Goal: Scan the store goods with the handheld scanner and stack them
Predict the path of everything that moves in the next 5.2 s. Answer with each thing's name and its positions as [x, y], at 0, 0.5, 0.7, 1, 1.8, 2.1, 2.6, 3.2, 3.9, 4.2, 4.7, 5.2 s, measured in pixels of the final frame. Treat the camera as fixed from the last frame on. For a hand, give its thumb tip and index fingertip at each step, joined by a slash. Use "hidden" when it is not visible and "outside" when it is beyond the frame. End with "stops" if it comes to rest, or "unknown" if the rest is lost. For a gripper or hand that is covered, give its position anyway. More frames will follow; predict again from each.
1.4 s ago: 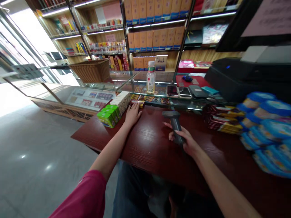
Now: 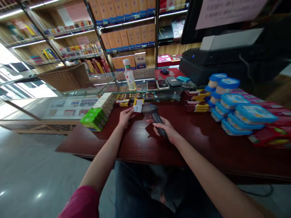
black handheld barcode scanner: [156, 117] [149, 118] [150, 117] [149, 117] [154, 115] [186, 113] [216, 119] [155, 116] [149, 118] stops
maroon and yellow snack bar: [138, 106] [139, 107] [133, 101] [123, 103] [123, 101] [122, 100] [122, 100] [122, 100] [122, 100] hidden hidden hidden
maroon and yellow snack bar: hidden hidden hidden hidden hidden hidden [195, 102] [139, 105] [142, 103] [122, 101] stops
left hand: [136, 108]/[135, 107] [136, 111]/[136, 107] [129, 108]/[130, 104] [118, 106]/[123, 103] [121, 109]/[122, 102] [151, 115]/[155, 109] [186, 107]/[193, 104] [137, 107]/[136, 106] [137, 108]/[137, 106] [119, 106]/[123, 102] [119, 108]/[122, 100] [124, 109]/[124, 102]
right hand: [153, 124]/[151, 118] [145, 125]/[146, 119] [146, 125]/[148, 120] [146, 124]/[147, 121] [148, 122]/[151, 117] [177, 116]/[184, 114] [207, 123]/[211, 121] [152, 123]/[153, 119] [147, 125]/[148, 119] [149, 122]/[150, 120] [147, 124]/[149, 120] [147, 123]/[148, 121]

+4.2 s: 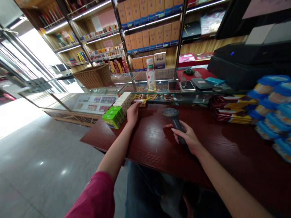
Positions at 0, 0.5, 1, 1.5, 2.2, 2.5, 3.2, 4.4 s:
black handheld barcode scanner: [175, 122] [172, 123] [173, 122] [184, 119] [272, 143] [214, 134] [171, 128] [172, 126]
maroon and yellow snack bar: hidden hidden hidden hidden [230, 114] [185, 109] [158, 110] [140, 100]
left hand: [138, 106]/[142, 102] [138, 108]/[141, 101] [142, 109]/[142, 102] [145, 109]/[145, 101] [217, 117]/[227, 114] [180, 113]/[180, 111] [153, 114]/[153, 112] [144, 110]/[142, 101]
right hand: [171, 128]/[172, 125] [168, 130]/[169, 125] [168, 129]/[169, 126] [179, 124]/[181, 122] [260, 146]/[262, 145] [209, 141]/[209, 136] [167, 136]/[168, 130] [169, 133]/[169, 129]

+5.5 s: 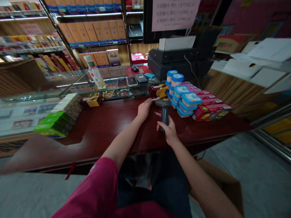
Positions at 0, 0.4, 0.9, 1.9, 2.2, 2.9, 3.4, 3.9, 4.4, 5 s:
black handheld barcode scanner: [165, 111] [131, 113] [122, 114] [121, 113] [122, 112] [123, 112] [143, 107] [172, 109] [133, 112] [114, 111]
maroon and yellow snack bar: [154, 99] [122, 104] [114, 105] [88, 101] [92, 100] [92, 99] stops
maroon and yellow snack bar: hidden hidden hidden hidden hidden hidden hidden [158, 99] [117, 103] [108, 104]
left hand: [151, 104]/[154, 101] [115, 107]/[118, 106] [107, 108]/[109, 107] [83, 108]/[85, 100] [87, 109]/[90, 100] [95, 109]/[93, 100] [117, 109]/[118, 101] [155, 103]/[159, 100] [109, 108]/[111, 105] [102, 109]/[104, 106]
right hand: [158, 121]/[160, 114] [128, 122]/[130, 119] [119, 121]/[122, 117] [118, 119]/[120, 119] [119, 119]/[120, 119] [120, 119]/[121, 118] [146, 107]/[140, 107] [173, 111]/[169, 109] [134, 113]/[132, 114] [114, 115]/[114, 113]

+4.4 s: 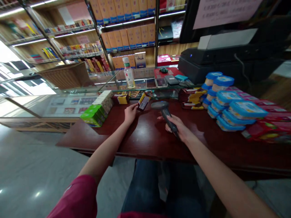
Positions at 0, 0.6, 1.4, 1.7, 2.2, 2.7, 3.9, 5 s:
black handheld barcode scanner: [165, 114] [144, 111] [146, 109] [146, 108] [155, 105] [204, 116] [146, 109] [148, 108]
maroon and yellow snack bar: [144, 102] [135, 103] [120, 97] [121, 96] [121, 95] [120, 95] [120, 95] hidden
maroon and yellow snack bar: hidden hidden hidden hidden hidden [189, 105] [137, 101] [119, 96]
left hand: [137, 107]/[139, 104] [130, 107]/[131, 105] [114, 102]/[117, 97] [120, 104]/[121, 97] [124, 104]/[122, 96] [185, 112]/[190, 104] [135, 106]/[136, 104] [117, 102]/[116, 94]
right hand: [167, 116]/[162, 116] [144, 114]/[143, 113] [146, 111]/[144, 112] [146, 110]/[144, 113] [154, 109]/[154, 108] [198, 118]/[201, 118] [143, 112]/[145, 111] [144, 111]/[146, 112]

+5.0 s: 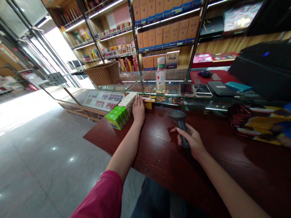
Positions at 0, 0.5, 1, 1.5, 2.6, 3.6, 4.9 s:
black handheld barcode scanner: [181, 124] [184, 123] [282, 150] outside [183, 124] [182, 126] outside
maroon and yellow snack bar: hidden hidden hidden [272, 112] [167, 107] [145, 98] [145, 97]
left hand: [142, 105]/[143, 96] [146, 108]/[146, 98] [216, 125]/[231, 113] [248, 121]/[268, 113] [164, 113]/[165, 109] [138, 105]/[142, 97] [235, 137]/[246, 132]
right hand: [176, 127]/[177, 127] [178, 126]/[180, 127] [260, 154]/[266, 148] outside [178, 133]/[178, 126] [176, 133]/[175, 128] [283, 170]/[289, 164]

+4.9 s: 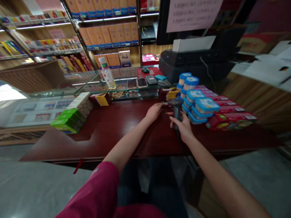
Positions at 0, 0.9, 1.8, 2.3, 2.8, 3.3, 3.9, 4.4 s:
black handheld barcode scanner: [176, 111] [131, 111] [125, 113] [124, 114] [124, 113] [150, 104] [175, 105] [150, 111]
maroon and yellow snack bar: [165, 104] [116, 105] [102, 105] [102, 112] [99, 111] stops
maroon and yellow snack bar: hidden hidden hidden hidden hidden hidden [169, 91] [133, 100]
left hand: [161, 110]/[165, 105] [115, 108]/[117, 107] [101, 110]/[103, 105] [99, 117]/[104, 112] [107, 116]/[102, 111] [123, 114]/[124, 106] [162, 96]/[168, 90] [130, 105]/[130, 102]
right hand: [169, 116]/[173, 113] [128, 118]/[129, 114] [121, 120]/[124, 116] [120, 121]/[123, 117] [120, 119]/[124, 116] [145, 113]/[148, 106] [168, 111]/[170, 105] [149, 120]/[149, 112]

